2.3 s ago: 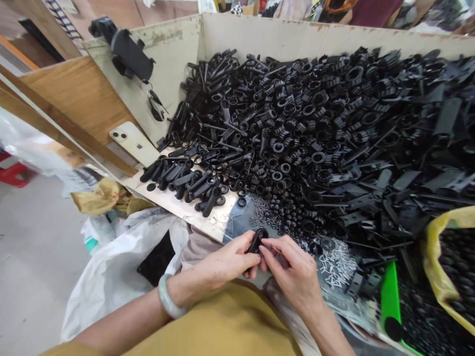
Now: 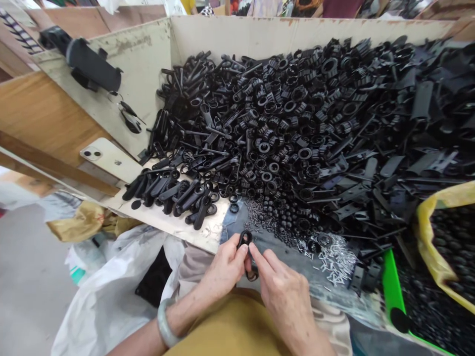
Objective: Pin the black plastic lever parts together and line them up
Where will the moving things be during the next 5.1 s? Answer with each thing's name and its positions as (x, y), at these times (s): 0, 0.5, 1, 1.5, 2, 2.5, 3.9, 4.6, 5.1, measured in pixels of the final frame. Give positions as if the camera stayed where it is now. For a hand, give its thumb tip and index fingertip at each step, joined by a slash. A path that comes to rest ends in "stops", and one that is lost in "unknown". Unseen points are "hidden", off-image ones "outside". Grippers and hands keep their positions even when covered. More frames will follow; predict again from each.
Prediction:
black plastic lever with ring end: (244, 243) (233, 230) (245, 244) (252, 236) (251, 242) (254, 240) (260, 246) (198, 213) (199, 212)
thin metal pick: hidden hidden (293, 184) (281, 242) (271, 269) (259, 263) (279, 237) (220, 180) (224, 195)
left hand: (250, 245)/(246, 253) (250, 234)/(243, 233) (263, 239)/(259, 238) (270, 236)/(267, 225) (261, 233)/(262, 226) (251, 229)/(268, 231) (260, 258)/(268, 259) (187, 202)/(187, 198) (212, 219)/(215, 212)
right hand: (267, 262)/(249, 246) (285, 251)/(280, 239) (299, 187)/(297, 192) (295, 234)/(294, 240) (273, 268)/(266, 250) (264, 259)/(258, 243) (268, 243)/(265, 244) (222, 186)/(222, 180) (230, 218)/(227, 230)

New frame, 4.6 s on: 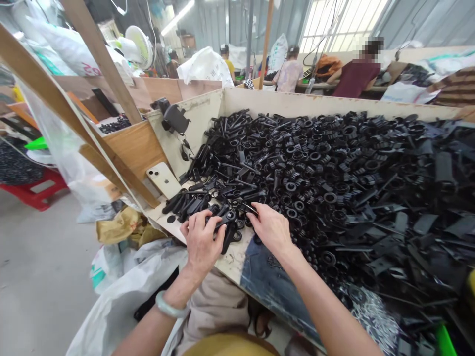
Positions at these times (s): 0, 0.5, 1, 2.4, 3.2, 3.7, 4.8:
black plastic lever with ring end: hidden (258, 242) (236, 264) (281, 292) (278, 302) (284, 311) (265, 294)
thin metal pick: (250, 208) (253, 222) (256, 238) hidden hidden (307, 302) (298, 300)
left hand: (221, 223)/(221, 219) (245, 243)/(247, 237) (245, 243)/(246, 253) (290, 308)/(295, 301) (288, 312)/(284, 314) (291, 321)/(303, 324) (279, 307)/(277, 301)
right hand: (252, 214)/(252, 208) (263, 246)/(256, 258) (257, 242)/(258, 242) (297, 294)/(287, 282) (296, 307)/(280, 294) (293, 310)/(297, 300) (293, 301)/(283, 286)

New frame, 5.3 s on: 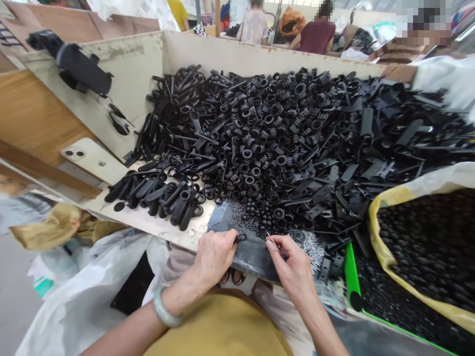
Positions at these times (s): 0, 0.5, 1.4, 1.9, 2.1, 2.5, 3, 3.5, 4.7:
black plastic lever with ring end: (237, 238) (237, 238) (225, 237) (230, 241) (230, 243) (230, 243) (231, 244) (228, 240) (234, 250)
thin metal pick: (271, 239) (248, 236) (247, 231) (262, 240) (262, 241) (261, 242) (261, 242) hidden hidden
left hand: (232, 241)/(235, 242) (231, 242)/(236, 243) (233, 237)/(228, 248) (245, 242)/(238, 250) (244, 245)/(238, 252) (242, 245)/(237, 253) (243, 248)/(240, 252) (245, 242)/(236, 250) (241, 261)/(240, 250)
right hand: (269, 240)/(264, 243) (254, 237)/(250, 243) (251, 234)/(245, 237) (247, 246)/(245, 248) (247, 247)/(245, 249) (246, 249)/(244, 251) (246, 248)/(245, 241) (249, 251)/(250, 234) (247, 250)/(245, 247)

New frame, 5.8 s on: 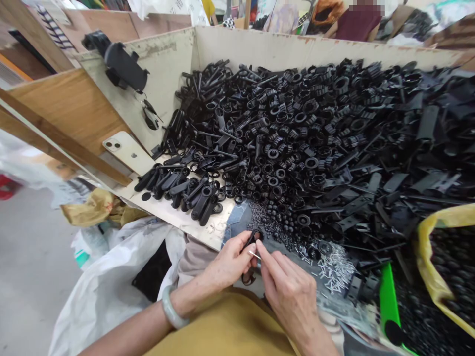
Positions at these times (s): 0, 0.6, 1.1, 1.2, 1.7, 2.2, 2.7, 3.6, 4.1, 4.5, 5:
black plastic lever with ring end: (252, 243) (254, 240) (251, 241) (250, 242) (258, 239) (269, 253) (260, 246) (265, 242) (266, 236) (267, 239) (266, 247)
thin metal pick: (255, 255) (258, 244) (253, 245) (251, 244) (300, 230) (353, 215) (347, 217) (287, 245) (287, 243) (292, 243) (287, 242)
left hand: (262, 243)/(260, 245) (261, 241)/(260, 250) (260, 243)/(257, 248) (259, 242)/(255, 246) (268, 243)/(258, 243) (268, 246)/(276, 241) (260, 240)/(267, 231) (269, 239)/(269, 225) (266, 241)/(261, 228) stops
right hand: (267, 258)/(255, 242) (276, 261)/(261, 244) (276, 263)/(258, 246) (273, 263)/(256, 247) (318, 254)/(307, 237) (356, 220)/(353, 217) (361, 222)/(350, 218) (268, 243)/(266, 238) (267, 240)/(266, 250) (269, 240)/(269, 258) (265, 244)/(266, 255)

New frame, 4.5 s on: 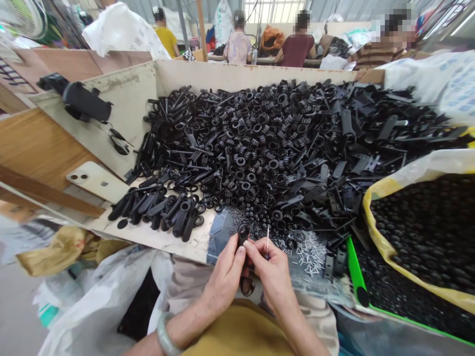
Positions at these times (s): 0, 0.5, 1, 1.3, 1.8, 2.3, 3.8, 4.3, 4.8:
black plastic lever with ring end: (243, 240) (242, 248) (251, 249) (250, 252) (251, 253) (203, 226) (190, 218) (190, 222) (190, 222)
black plastic lever with ring end: hidden hidden hidden hidden hidden hidden (233, 185) (204, 242) (196, 256)
thin metal pick: (267, 239) (262, 240) (260, 240) (259, 240) (280, 244) (257, 233) (241, 186) (221, 255) (213, 213)
left hand: (246, 250)/(242, 236) (242, 249)/(243, 235) (246, 255)/(242, 227) (244, 261)/(241, 228) (246, 264)/(250, 264) (200, 235)/(204, 235) (200, 220)/(186, 197) (210, 229)/(231, 251) (199, 234)/(208, 237)
right hand: (246, 241)/(250, 259) (242, 246)/(247, 256) (243, 249)/(243, 253) (241, 248)/(245, 259) (248, 248)/(246, 249) (240, 243)/(236, 234) (235, 190)/(236, 194) (227, 240)/(215, 237) (217, 215)/(217, 214)

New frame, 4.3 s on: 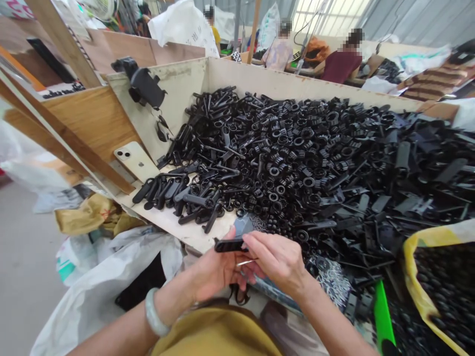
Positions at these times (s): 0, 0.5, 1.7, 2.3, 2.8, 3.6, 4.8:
black plastic lever with ring end: (231, 244) (219, 255) (260, 269) (259, 273) (261, 285) (253, 276) (240, 249)
thin metal pick: (246, 262) (235, 215) (296, 268) (290, 275) (284, 280) hidden (295, 260)
small black plastic ring: (240, 213) hidden (270, 267) hidden hidden hidden hidden
left hand: (240, 233)/(257, 261) (226, 234)/(231, 239) (270, 283)/(273, 271) (270, 284)/(265, 287) (262, 290)/(271, 294) (266, 292)/(264, 283) (254, 257)/(248, 264)
right hand: (254, 248)/(241, 241) (239, 219)/(238, 217) (278, 268)/(272, 261) (273, 274)/(265, 272) (269, 283)/(269, 262) (263, 270)/(254, 259) (278, 265)/(271, 259)

